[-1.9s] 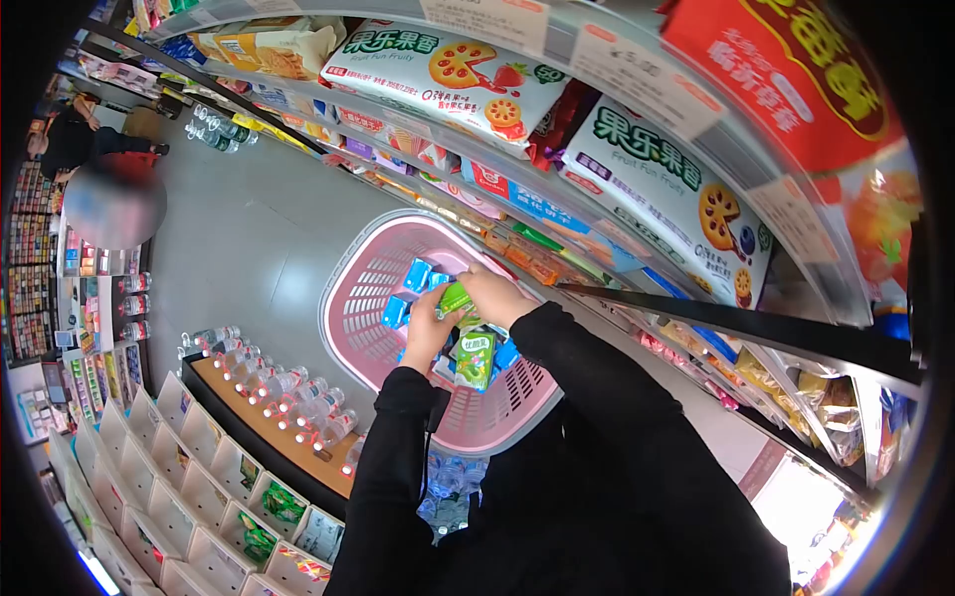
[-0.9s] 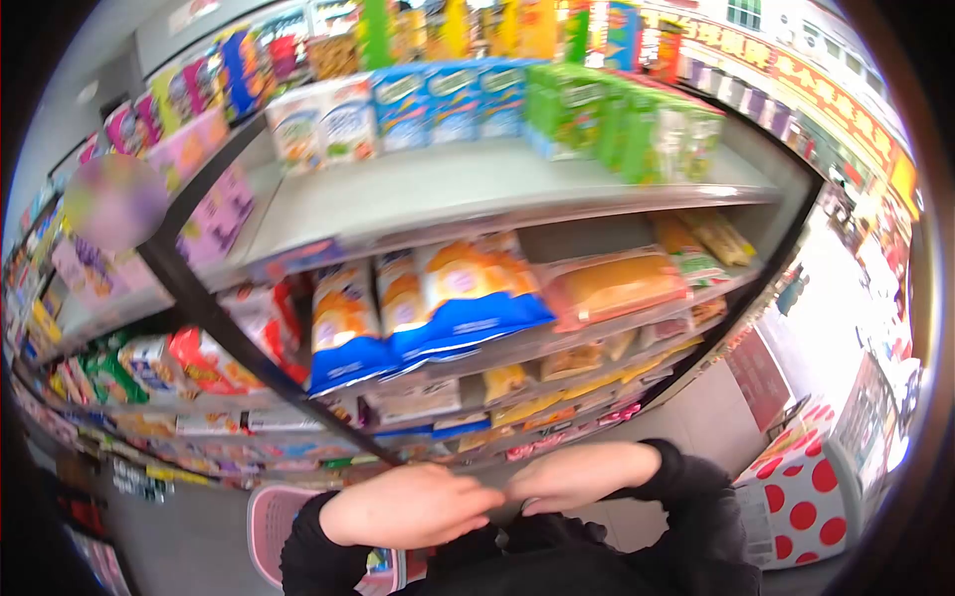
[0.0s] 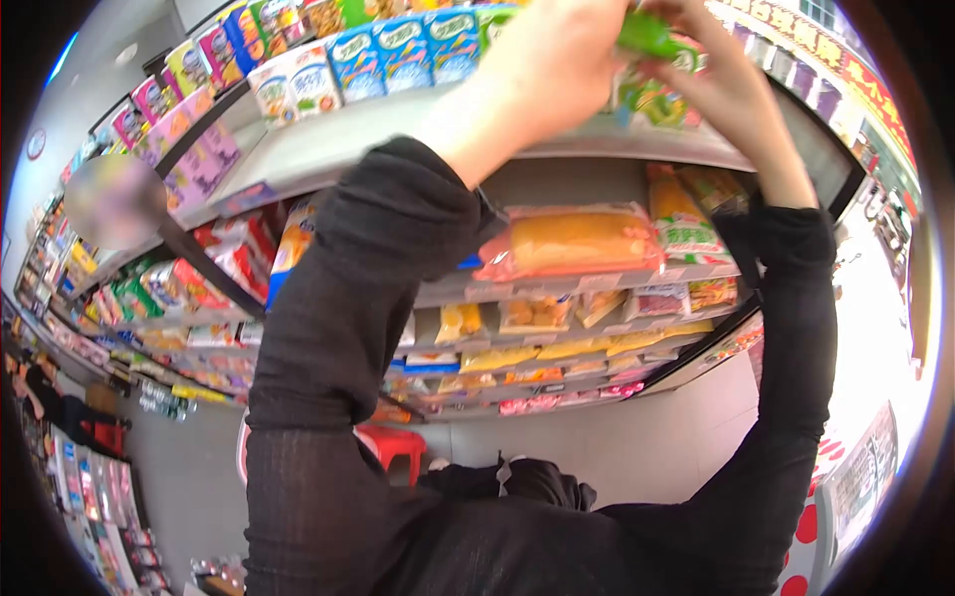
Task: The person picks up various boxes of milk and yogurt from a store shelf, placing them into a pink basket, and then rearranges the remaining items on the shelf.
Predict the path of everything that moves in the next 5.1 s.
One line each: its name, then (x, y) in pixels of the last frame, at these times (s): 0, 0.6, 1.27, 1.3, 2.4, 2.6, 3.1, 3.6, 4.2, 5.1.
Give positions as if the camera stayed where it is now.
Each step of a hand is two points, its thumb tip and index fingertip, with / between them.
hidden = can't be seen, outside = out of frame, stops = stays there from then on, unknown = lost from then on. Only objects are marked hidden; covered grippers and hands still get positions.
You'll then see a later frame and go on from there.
green yogurt drink carton: (645, 33) (313, 424) (341, 479) (341, 480) hidden hidden hidden hidden (323, 468) (323, 468)
green yogurt drink carton: hidden hidden hidden hidden (642, 57) (659, 70) (692, 62) (413, 399) (311, 453) hidden
left hand: (634, 50)/outside (304, 442)/(307, 416) (343, 468)/(347, 457) (345, 468)/(349, 457) (442, 203)/(483, 162) (611, 69)/(606, 23) (673, 85)/(668, 27) (399, 404)/(413, 360) (309, 464)/(306, 445) (302, 465)/(314, 443)
right hand: (655, 70)/(648, 9) (325, 442)/(319, 408) (343, 466)/(348, 461) (343, 465)/(349, 461) (607, 162)/(583, 112) (692, 78)/(679, 26) (697, 83)/(704, 38) (445, 416)/(443, 372) (316, 460)/(319, 446) (370, 502)/(368, 489)

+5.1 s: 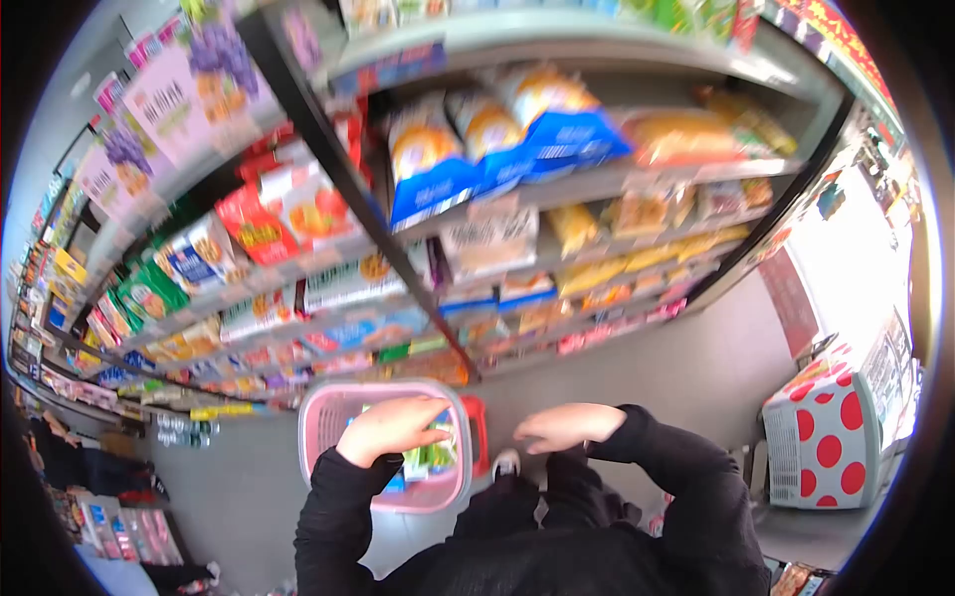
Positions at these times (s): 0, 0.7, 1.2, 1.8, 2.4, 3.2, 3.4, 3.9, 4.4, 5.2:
green yogurt drink carton: hidden (713, 0) outside (734, 169) (402, 462) (371, 468) stops
green yogurt drink carton: hidden hidden hidden hidden hidden hidden hidden outside (745, 3) (804, 19)
left hand: (445, 437)/(449, 404) (714, 2)/outside (722, 4)/outside (706, 188)/(746, 129) (396, 461)/(397, 440) (366, 460)/(362, 444) (362, 455)/(358, 436) (607, 370)/(628, 305) (730, 25)/outside (757, 6)/outside
right hand: (532, 453)/(520, 441) (726, 1)/outside (720, 5)/outside (734, 201)/(751, 131) (407, 462)/(403, 440) (396, 478)/(381, 465) (414, 487)/(407, 484) (681, 250)/(665, 231) (745, 9)/outside (792, 23)/outside

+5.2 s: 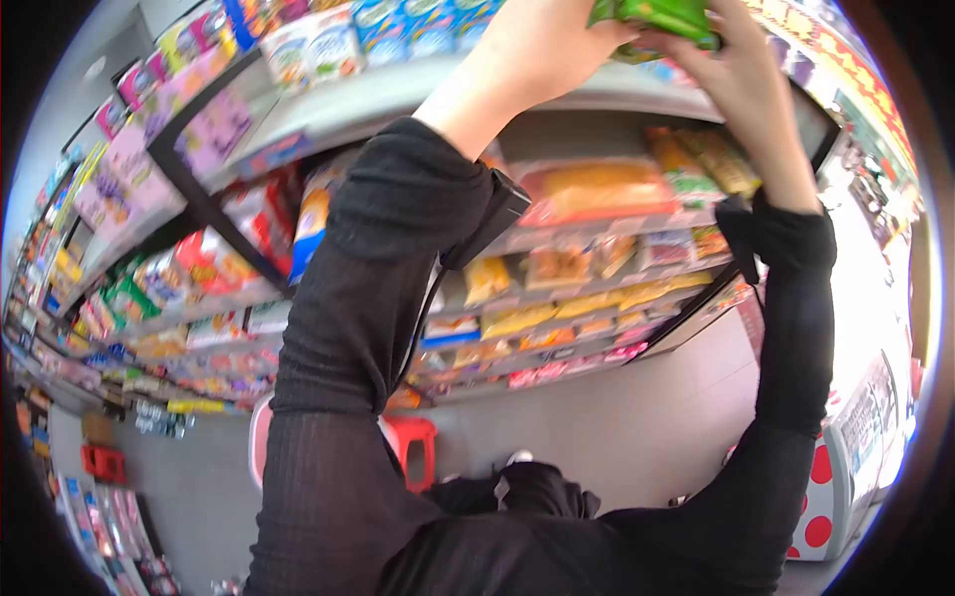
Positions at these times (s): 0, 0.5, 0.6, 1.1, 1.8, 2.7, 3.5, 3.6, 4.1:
green yogurt drink carton: (657, 18) (329, 450) (318, 464) (272, 434) (279, 446) hidden (285, 447) stops
green yogurt drink carton: (541, 13) (541, 13) (541, 13) (541, 13) (541, 13) (541, 13) (556, 8) (561, 4) hidden
left hand: (625, 22)/outside (336, 464)/(328, 433) (324, 481)/(317, 454) (278, 448)/(268, 429) (292, 457)/(278, 448) (316, 351)/(334, 313) (547, 25)/outside (544, 27)/outside (281, 317)/(260, 271)
right hand: (675, 33)/outside (349, 465)/(345, 435) (334, 479)/(331, 454) (284, 439)/(272, 423) (286, 448)/(276, 439) (424, 245)/(384, 222) (586, 18)/outside (586, 18)/outside (351, 332)/(294, 289)

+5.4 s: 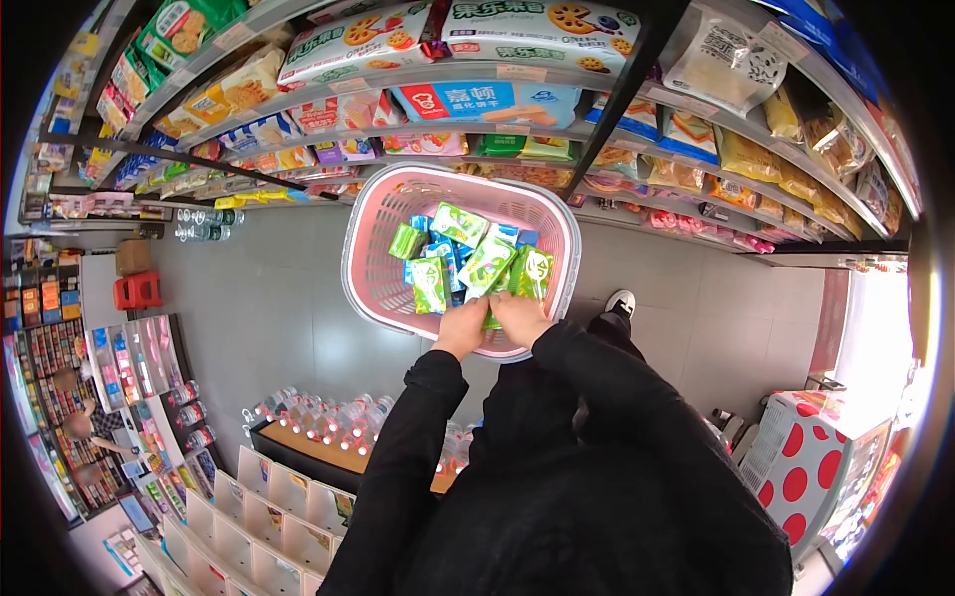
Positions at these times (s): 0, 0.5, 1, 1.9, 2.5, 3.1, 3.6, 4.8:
green yogurt drink carton: hidden hidden hidden hidden (903, 203) (466, 286) (447, 213) hidden
right hand: (504, 318)/(500, 307) (595, 318)/(584, 300) unknown

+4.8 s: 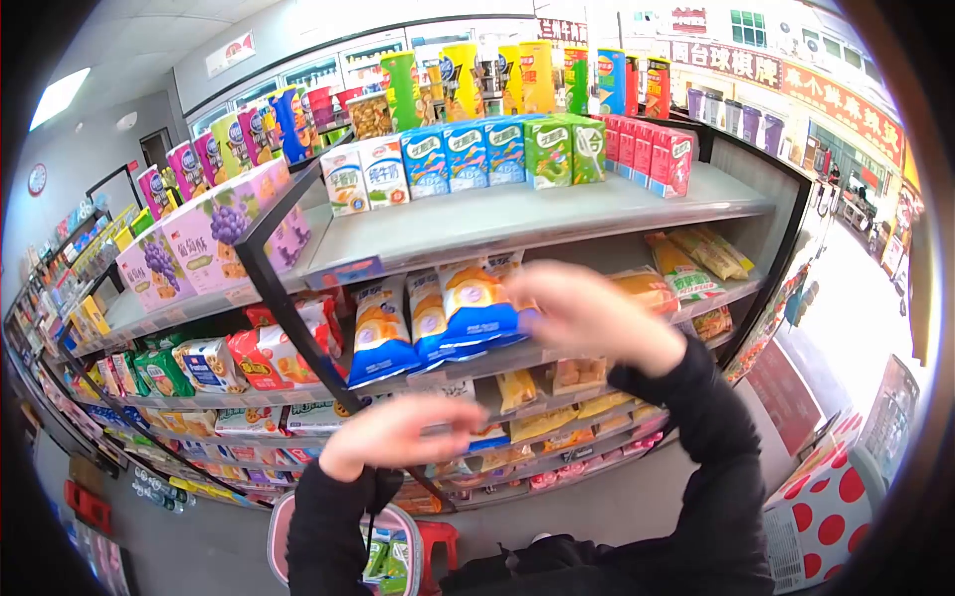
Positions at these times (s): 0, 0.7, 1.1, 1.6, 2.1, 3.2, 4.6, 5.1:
green yogurt drink carton: (548, 153) (559, 140) (568, 162) (404, 519) (398, 589) hidden hidden hidden
green yogurt drink carton: (588, 152) (588, 152) (588, 152) (588, 152) (588, 152) (588, 152) (595, 146) (511, 232)
left hand: (466, 444)/(481, 414) (548, 163)/(527, 128) (558, 190)/(546, 146) (387, 540)/(373, 511) (377, 592)/(366, 576) (383, 567)/(377, 548) (591, 180)/(576, 157) (499, 280)/(470, 226)
right hand: (529, 320)/(507, 294) (592, 159)/(585, 136) (603, 175)/(586, 138) (420, 523)/(390, 499) (393, 581)/(383, 570) (405, 558)/(398, 548) (609, 151)/(602, 124) (569, 239)/(538, 181)

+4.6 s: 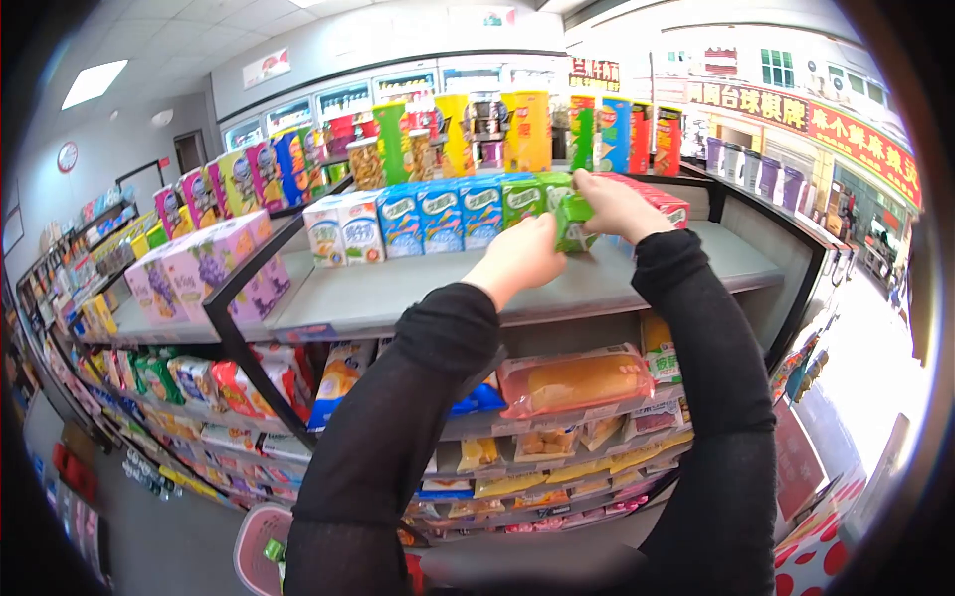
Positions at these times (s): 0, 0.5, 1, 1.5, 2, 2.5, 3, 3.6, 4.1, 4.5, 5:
green yogurt drink carton: (571, 216) (458, 298) (316, 583) (285, 564) (288, 557) hidden hidden hidden (288, 560) stops
pink yogurt drink carton: (675, 215) (675, 215) (675, 215) (675, 215) (675, 215) (675, 215) (659, 234) (683, 237) (581, 417) (384, 583) (306, 574)
left hand: (556, 258)/(546, 230) (403, 379)/(378, 325) (306, 588)/(307, 574) (270, 571)/(276, 569) (274, 569)/(279, 568) (378, 581)/(382, 563) (664, 364)/(671, 313) (674, 263)/(667, 226) (507, 485)/(490, 460) (364, 594)/(359, 573) (280, 576)/(289, 573)
right hand: (589, 220)/(583, 190) (468, 352)/(430, 294) (316, 581)/(323, 566) (282, 559)/(298, 557) (298, 563)/(299, 552) (421, 567)/(416, 555) (673, 236)/(674, 194) (704, 248)/(697, 217) (592, 444)/(570, 408) (377, 584)/(372, 566) (304, 568)/(315, 570)

